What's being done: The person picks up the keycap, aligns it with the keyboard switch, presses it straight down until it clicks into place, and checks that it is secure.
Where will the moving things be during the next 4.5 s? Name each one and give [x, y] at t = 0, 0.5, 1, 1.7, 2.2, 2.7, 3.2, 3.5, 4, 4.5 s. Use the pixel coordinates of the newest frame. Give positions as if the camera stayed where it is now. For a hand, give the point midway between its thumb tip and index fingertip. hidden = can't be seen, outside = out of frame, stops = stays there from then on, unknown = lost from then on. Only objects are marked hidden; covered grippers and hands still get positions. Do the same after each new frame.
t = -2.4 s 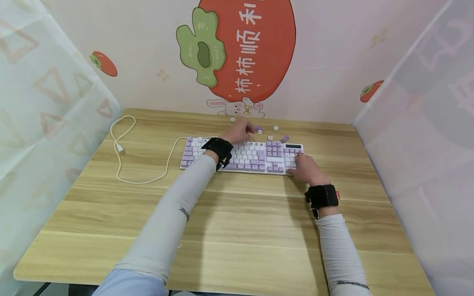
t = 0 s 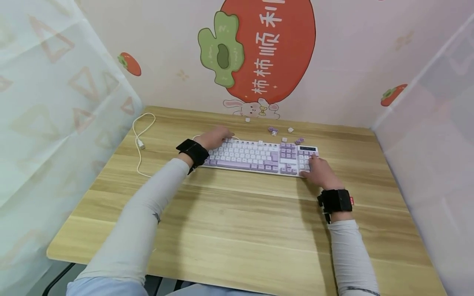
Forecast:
left hand: [226, 138] [227, 142] [225, 137] [225, 136] [227, 136] [226, 135] [226, 137] [226, 136] [227, 138] [237, 130]

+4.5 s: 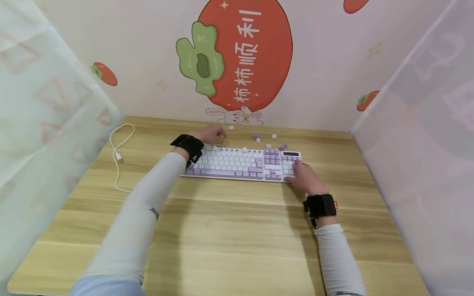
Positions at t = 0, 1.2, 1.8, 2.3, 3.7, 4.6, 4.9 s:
white keycap: [231, 127] [228, 130] [219, 123] [215, 130] [247, 146] hidden hidden
left hand: [220, 138] [226, 132] [218, 124] [213, 130] [245, 145] [256, 150] [257, 148]

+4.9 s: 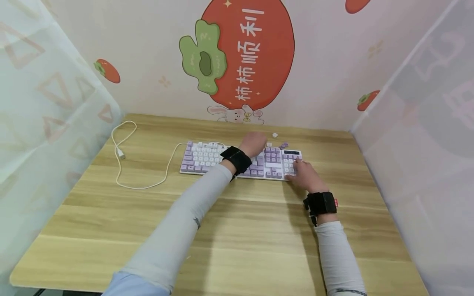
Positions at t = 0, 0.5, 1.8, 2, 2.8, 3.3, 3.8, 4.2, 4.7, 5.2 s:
purple keycap: [255, 135] [255, 135] [255, 134] [257, 131] hidden hidden hidden hidden [231, 134] [230, 137]
left hand: [258, 146] [256, 144] [253, 136] [254, 133] [247, 130] [254, 128] [247, 133] [238, 135] [231, 134] [228, 137]

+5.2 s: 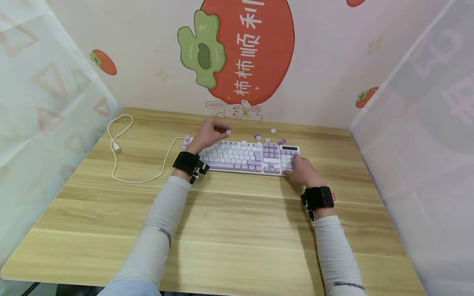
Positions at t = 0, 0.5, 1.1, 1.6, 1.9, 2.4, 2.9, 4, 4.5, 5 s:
purple keycap: [228, 132] [221, 140] [220, 141] hidden hidden hidden hidden hidden hidden hidden
purple keycap: [256, 135] [256, 135] [256, 135] [256, 135] [256, 135] [256, 135] hidden hidden [243, 124] [240, 127]
left hand: [226, 132] [219, 139] [217, 140] [215, 143] [218, 142] [251, 138] [246, 139] [247, 137] [243, 126] [240, 127]

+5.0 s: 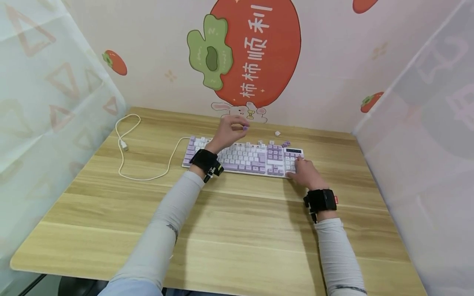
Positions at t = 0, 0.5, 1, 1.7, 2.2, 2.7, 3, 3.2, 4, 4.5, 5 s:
purple keycap: [245, 128] [239, 131] [228, 138] [231, 142] [230, 142] [231, 143] [231, 142] [230, 142] [231, 142] [232, 142] hidden
left hand: [246, 128] [239, 131] [230, 140] [231, 140] [231, 140] [231, 141] stops

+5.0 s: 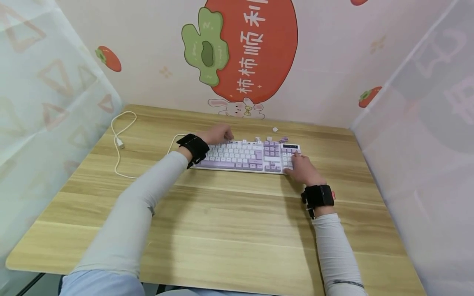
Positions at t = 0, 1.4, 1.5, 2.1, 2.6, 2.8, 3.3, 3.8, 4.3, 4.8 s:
white keycap: [257, 139] hidden hidden [245, 121] [230, 117] [229, 115] [224, 118] [227, 119] [229, 121] [240, 136]
left hand: [227, 141] [254, 142] [254, 142] [244, 123] [229, 116] [226, 115] [222, 116] [223, 118] [228, 120] [241, 135]

